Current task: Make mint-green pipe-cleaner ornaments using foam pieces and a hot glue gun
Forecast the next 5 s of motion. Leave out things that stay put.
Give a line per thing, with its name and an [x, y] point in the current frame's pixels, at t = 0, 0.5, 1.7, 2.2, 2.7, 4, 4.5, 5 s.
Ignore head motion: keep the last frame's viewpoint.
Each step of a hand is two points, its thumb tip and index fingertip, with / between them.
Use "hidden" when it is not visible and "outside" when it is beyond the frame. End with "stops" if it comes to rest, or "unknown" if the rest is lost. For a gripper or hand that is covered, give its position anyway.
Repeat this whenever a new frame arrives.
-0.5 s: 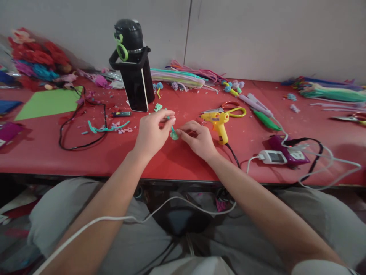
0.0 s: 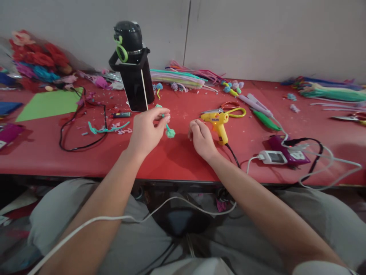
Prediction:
mint-green pipe-cleaner ornament: [170, 131] [150, 126] [167, 135] [177, 143] [179, 146] [170, 137] stops
yellow hot glue gun: [218, 122] [218, 122] [218, 122] [218, 122] [218, 122] [201, 138] stops
left hand: [167, 117]/[170, 113] [147, 110]/[149, 106] [167, 119]/[167, 114] [183, 127]/[179, 122] [184, 129]/[181, 124] [168, 122]/[171, 115] [169, 122]/[170, 114] [166, 120]/[168, 111]
right hand: [191, 119]/[192, 132] [184, 119]/[188, 129] [191, 137]/[184, 138] [193, 143]/[195, 143] [197, 139]/[190, 141] [194, 145]/[200, 152] [193, 146]/[202, 153] [192, 147]/[202, 154]

